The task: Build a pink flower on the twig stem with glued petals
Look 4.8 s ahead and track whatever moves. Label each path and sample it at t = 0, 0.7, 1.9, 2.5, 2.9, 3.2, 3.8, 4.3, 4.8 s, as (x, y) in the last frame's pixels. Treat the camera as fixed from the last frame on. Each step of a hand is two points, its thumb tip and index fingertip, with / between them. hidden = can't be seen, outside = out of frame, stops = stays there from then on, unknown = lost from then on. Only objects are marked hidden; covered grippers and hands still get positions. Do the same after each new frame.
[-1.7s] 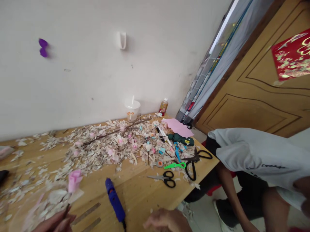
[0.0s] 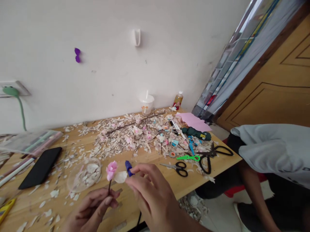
pink flower on twig stem: hidden (118, 176) (124, 186) (122, 190) (99, 186) (118, 186) (130, 188) (140, 172) (141, 166)
cream petal: (121, 177) (125, 182) (131, 187) (129, 190) (106, 180) (114, 184) (134, 184) (144, 178) (140, 172)
right hand: (140, 186)/(125, 183) (133, 194)/(124, 193) (135, 198)/(127, 198) (141, 196)/(139, 191) (176, 192)/(182, 195) (180, 210)/(173, 206) (141, 202)/(137, 186) (147, 182)/(147, 183) (146, 173)/(143, 177)

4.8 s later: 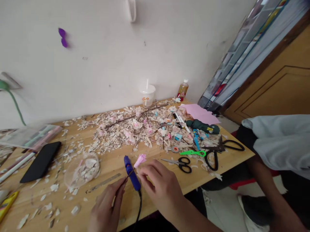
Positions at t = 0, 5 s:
pink flower on twig stem: (137, 164) (102, 165)
cream petal: (137, 171) (106, 169)
left hand: (123, 190)/(125, 179) (96, 178)/(102, 176)

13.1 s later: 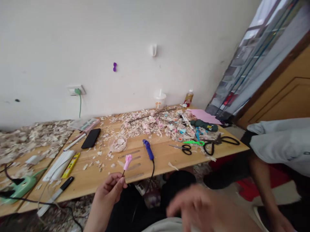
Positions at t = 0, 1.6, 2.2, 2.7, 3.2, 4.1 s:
pink flower on twig stem: (126, 166) (131, 148) (137, 147) (142, 149) (140, 149) (138, 150)
cream petal: (121, 164) (127, 149) (132, 150) (137, 151) (136, 151) (134, 153)
left hand: (124, 177)/(124, 177) (129, 153)/(130, 159) (142, 157)/(140, 157) (144, 161)/(141, 157) stops

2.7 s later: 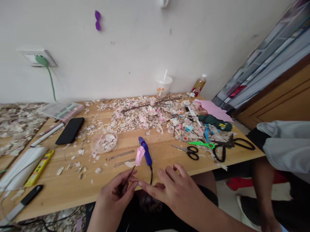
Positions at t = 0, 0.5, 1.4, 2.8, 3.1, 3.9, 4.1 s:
pink flower on twig stem: (138, 161) (134, 160) (131, 163) (113, 171) (116, 172) (121, 174) (122, 174)
cream petal: (130, 164) (128, 163) (124, 169) (105, 175) (111, 178) (121, 183) (123, 181)
left hand: (138, 184)/(135, 173) (137, 181)/(133, 172) (135, 186)/(134, 177) (102, 189)/(103, 180) (103, 192)/(105, 181) (111, 192)/(114, 182) (111, 192)/(115, 182)
right hand: (158, 187)/(139, 181) (156, 185)/(136, 179) (156, 185)/(135, 187) (153, 174)/(151, 162) (133, 191)/(131, 176) (125, 183)/(119, 183) (127, 182)/(123, 182)

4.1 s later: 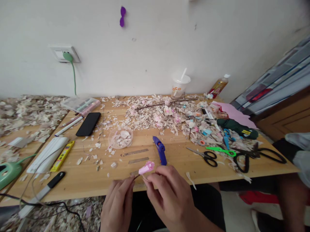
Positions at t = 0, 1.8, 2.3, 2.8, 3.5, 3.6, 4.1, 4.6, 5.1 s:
pink flower on twig stem: (143, 171) (141, 159) (144, 162) (143, 161) (141, 162) (141, 161) (141, 160) (142, 159) (137, 158)
cream petal: (145, 179) (138, 157) (141, 159) (141, 159) (139, 158) (139, 157) (142, 157) (147, 160) (135, 154)
blue hot glue gun: (160, 151) (167, 191) (164, 191) (161, 190) (161, 189) (161, 188) (161, 188) (161, 188) (165, 192)
left hand: (131, 187)/(135, 177) (130, 175)/(132, 167) (133, 178)/(135, 170) (131, 178)/(133, 170) (132, 176)/(134, 169) (132, 175)/(134, 168) (135, 175)/(136, 168) (137, 175)/(137, 167) (131, 172)/(132, 167)
right hand: (151, 180)/(147, 179) (171, 196)/(167, 189) (162, 200)/(163, 188) (161, 199)/(160, 188) (161, 195)/(160, 190) (160, 193)/(160, 189) (160, 194)/(159, 189) (160, 192)/(160, 190) (163, 196)/(162, 184)

